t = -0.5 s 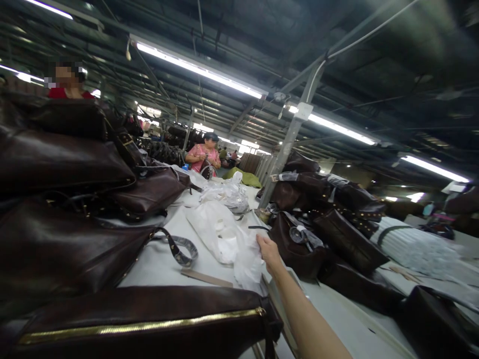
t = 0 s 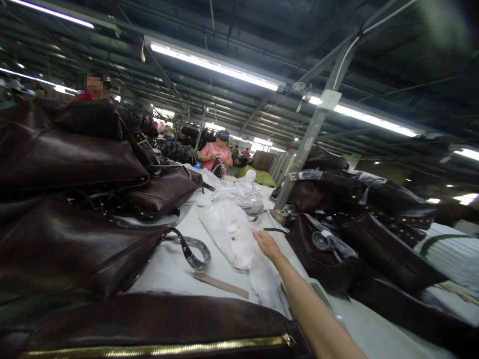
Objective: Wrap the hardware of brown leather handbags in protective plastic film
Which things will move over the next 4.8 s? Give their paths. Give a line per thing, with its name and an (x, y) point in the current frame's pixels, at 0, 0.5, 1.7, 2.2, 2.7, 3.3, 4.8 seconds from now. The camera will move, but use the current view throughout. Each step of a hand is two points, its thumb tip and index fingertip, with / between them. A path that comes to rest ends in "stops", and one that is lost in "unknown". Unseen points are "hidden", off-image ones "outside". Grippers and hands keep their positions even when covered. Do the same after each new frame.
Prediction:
brown leather handbag with gold zipper: (161, 332) (161, 332) (176, 318) (171, 337) (170, 335) (165, 332) (152, 330)
small clear plastic film piece: hidden (341, 264) hidden hidden hidden hidden outside
right hand: (253, 230)/(254, 237) (350, 253)/(342, 262) outside outside outside outside outside

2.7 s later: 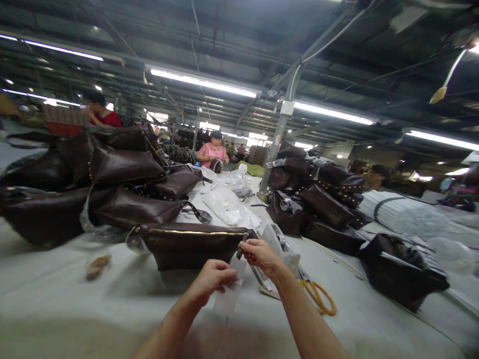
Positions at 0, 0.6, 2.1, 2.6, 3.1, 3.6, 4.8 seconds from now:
brown leather handbag with gold zipper: (195, 246) (192, 247) (185, 247) (185, 249) (186, 247) (186, 249) (188, 256)
small clear plastic film piece: (229, 291) (233, 279) (239, 271) (244, 273) (243, 275) (234, 287) (217, 298)
left hand: (238, 273)/(234, 279) (243, 257)/(241, 265) (247, 246)/(246, 255) (251, 244)/(247, 253) (248, 254)/(247, 256) (248, 261)/(244, 266) (213, 292)/(212, 306)
right hand: (238, 244)/(246, 251) (238, 244)/(245, 250) (253, 246)/(246, 238) (253, 246)/(247, 241) (257, 244)/(251, 240) (252, 255)/(246, 254) (224, 288)/(224, 297)

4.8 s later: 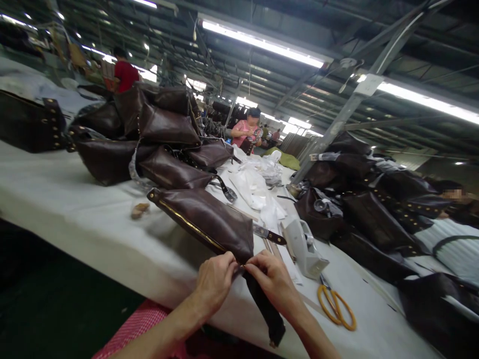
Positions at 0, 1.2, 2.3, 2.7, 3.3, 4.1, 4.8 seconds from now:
brown leather handbag with gold zipper: (210, 223) (200, 231) stops
small clear plastic film piece: (238, 270) (214, 294) (219, 295) (219, 295) (210, 308) (222, 311) (221, 301)
left hand: (234, 263)/(232, 275) (208, 292)/(213, 288) (214, 292)/(215, 295) (213, 295)/(214, 296) (223, 288)/(219, 298) (220, 293)/(217, 296) (222, 294)/(221, 299)
right hand: (247, 265)/(246, 272) (224, 285)/(216, 284) (227, 283)/(221, 287) (231, 284)/(224, 294) (233, 286)/(223, 296) (225, 289)/(220, 291) (228, 288)/(223, 294)

